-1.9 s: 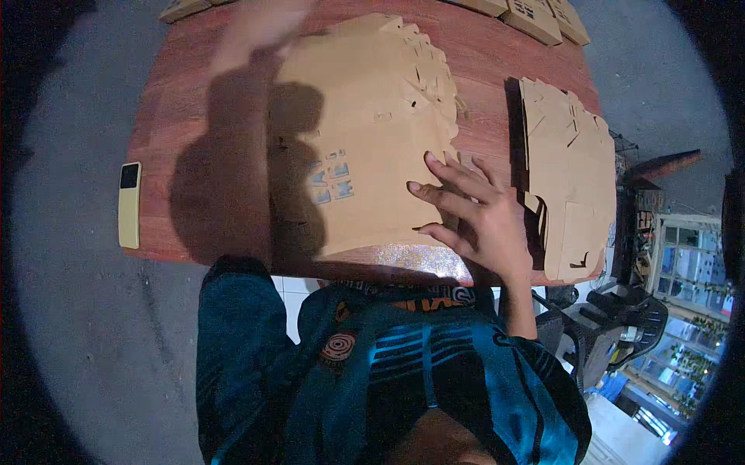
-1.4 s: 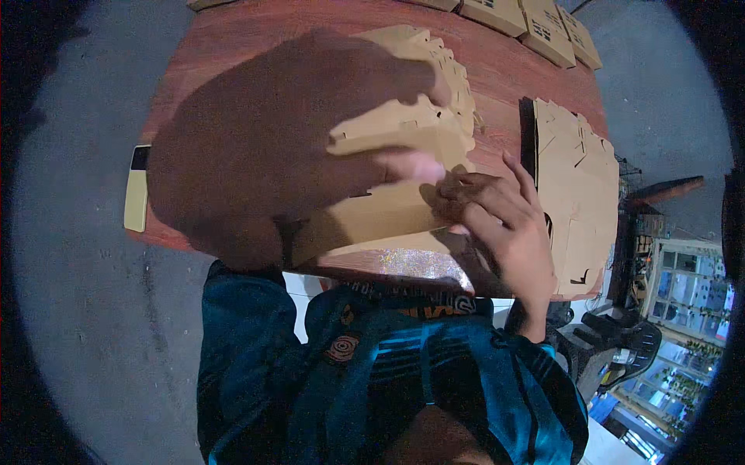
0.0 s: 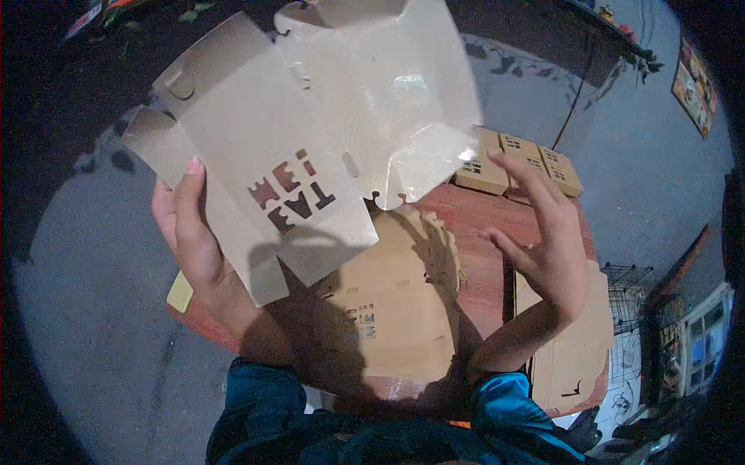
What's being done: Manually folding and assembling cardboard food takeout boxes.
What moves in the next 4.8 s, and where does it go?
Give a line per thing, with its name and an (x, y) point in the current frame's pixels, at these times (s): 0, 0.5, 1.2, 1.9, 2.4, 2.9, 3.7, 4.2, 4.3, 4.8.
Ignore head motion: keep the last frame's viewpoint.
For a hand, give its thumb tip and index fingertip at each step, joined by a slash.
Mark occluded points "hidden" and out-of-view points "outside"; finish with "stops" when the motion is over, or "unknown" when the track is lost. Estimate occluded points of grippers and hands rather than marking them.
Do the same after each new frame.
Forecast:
brown cardboard takeout box blank with EAT ME cutout: (320, 145) (411, 121) (427, 272) (405, 259) (410, 261) (422, 276) (414, 250) (418, 246) (423, 246) (431, 176)
left hand: (189, 164)/(194, 145) (299, 132)/(278, 109) (446, 226)/(445, 195) (409, 193)/(418, 191) (422, 199)/(427, 193) (444, 235)/(445, 171) (419, 195)/(402, 128) (424, 200)/(415, 143) (434, 207)/(424, 154) (429, 214)/(421, 160)
right hand: (489, 235)/(500, 164) (529, 177)/(541, 152) (457, 187)/(454, 163) (458, 200)/(444, 191) (460, 210)/(456, 200) (462, 173)/(467, 162) (455, 232)/(439, 181) (452, 255)/(453, 225) (459, 261)/(461, 229) (465, 230)/(475, 200)

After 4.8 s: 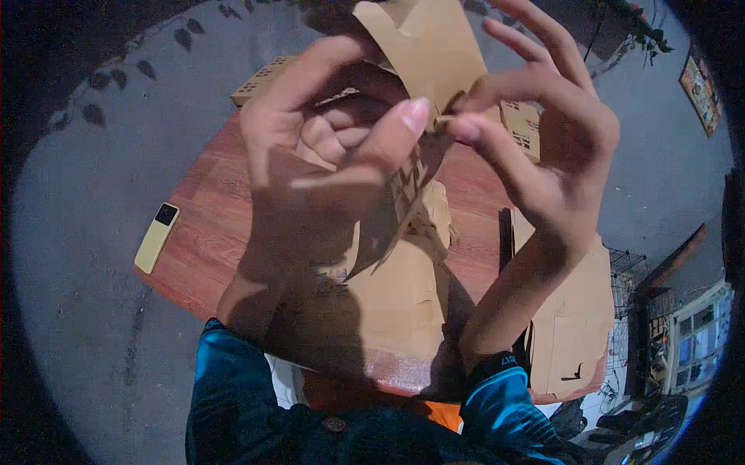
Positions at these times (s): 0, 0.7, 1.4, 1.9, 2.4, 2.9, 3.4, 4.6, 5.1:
brown cardboard takeout box blank with EAT ME cutout: (419, 93) (406, 72) (433, 93) (442, 109) (393, 76) (406, 92) (389, 69) (381, 19) (342, 2)
left hand: (414, 108)/(404, 44) (399, 87)/(400, 53) (447, 140)/(446, 88) (451, 165)/(449, 102) (407, 107)/(405, 43) (437, 154)/(424, 70) (405, 163)/(423, 132) (331, 48)/(374, 23) (353, 46)/(369, 51)
right hand: (466, 129)/(478, 98) (427, 93)/(437, 81) (443, 126)/(477, 75) (446, 145)/(488, 99) (413, 93)/(424, 65) (412, 81)/(448, 2) (531, 81)/(476, 10) (372, 81)/(370, 63) (392, 79)/(405, 54)

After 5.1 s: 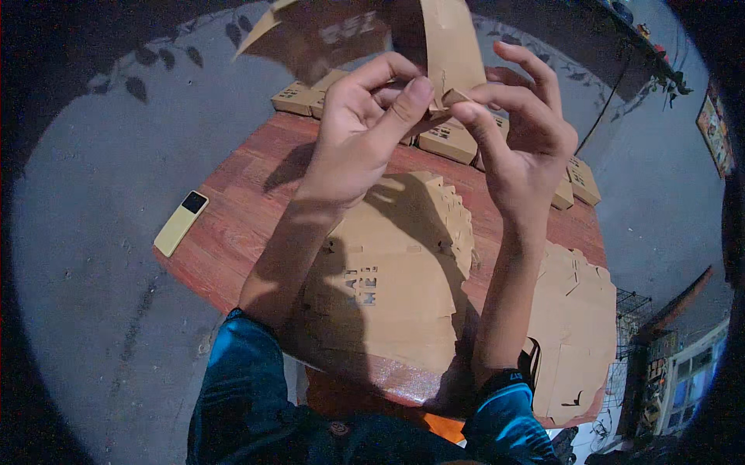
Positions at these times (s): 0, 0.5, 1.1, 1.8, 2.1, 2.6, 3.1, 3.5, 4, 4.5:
brown cardboard takeout box blank with EAT ME cutout: (419, 35) (400, 29) (403, 32) (461, 61) (444, 49) (441, 77) (412, 91) (416, 94) (403, 99) (397, 107)
left hand: (426, 77)/(435, 83) (433, 91)/(432, 91) (435, 99)/(426, 90) (472, 151)/(452, 64) (462, 140)/(439, 62) (455, 120)/(448, 89) (416, 90)/(423, 80) (417, 90)/(421, 92) (409, 83)/(414, 75) (397, 76)/(406, 73)
right hand: (451, 111)/(466, 91) (456, 95)/(465, 84) (450, 101)/(460, 85) (465, 110)/(499, 58) (440, 111)/(484, 61) (491, 83)/(502, 58) (458, 110)/(453, 83) (452, 112)/(450, 90) (434, 103)/(435, 89) (441, 108)/(433, 85)

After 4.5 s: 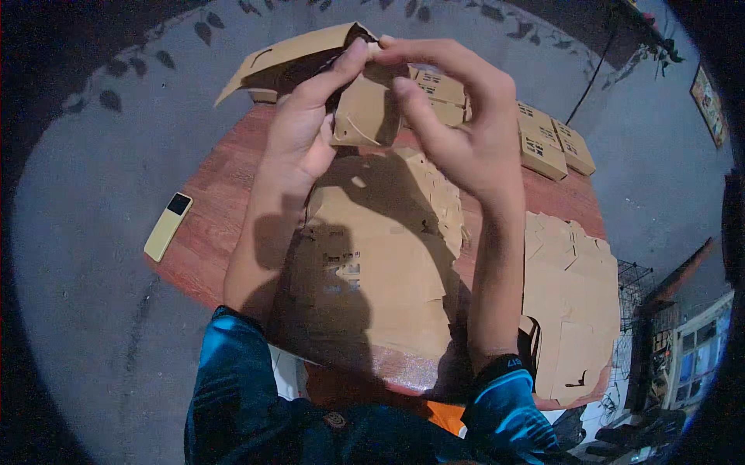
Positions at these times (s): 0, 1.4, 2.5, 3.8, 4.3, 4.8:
brown cardboard takeout box blank with EAT ME cutout: (361, 81) (389, 102) (384, 121) (380, 110) stops
left hand: (358, 49)/(370, 46) (412, 161)/(417, 134) (376, 80)/(383, 82) (392, 86)/(389, 82) (384, 83)/(386, 76) (383, 82)/(383, 73)
right hand: (407, 77)/(396, 53) (394, 114)/(417, 94) (413, 95)/(416, 98) (405, 79)/(412, 75) (404, 78)/(411, 76) (404, 89)/(408, 82)

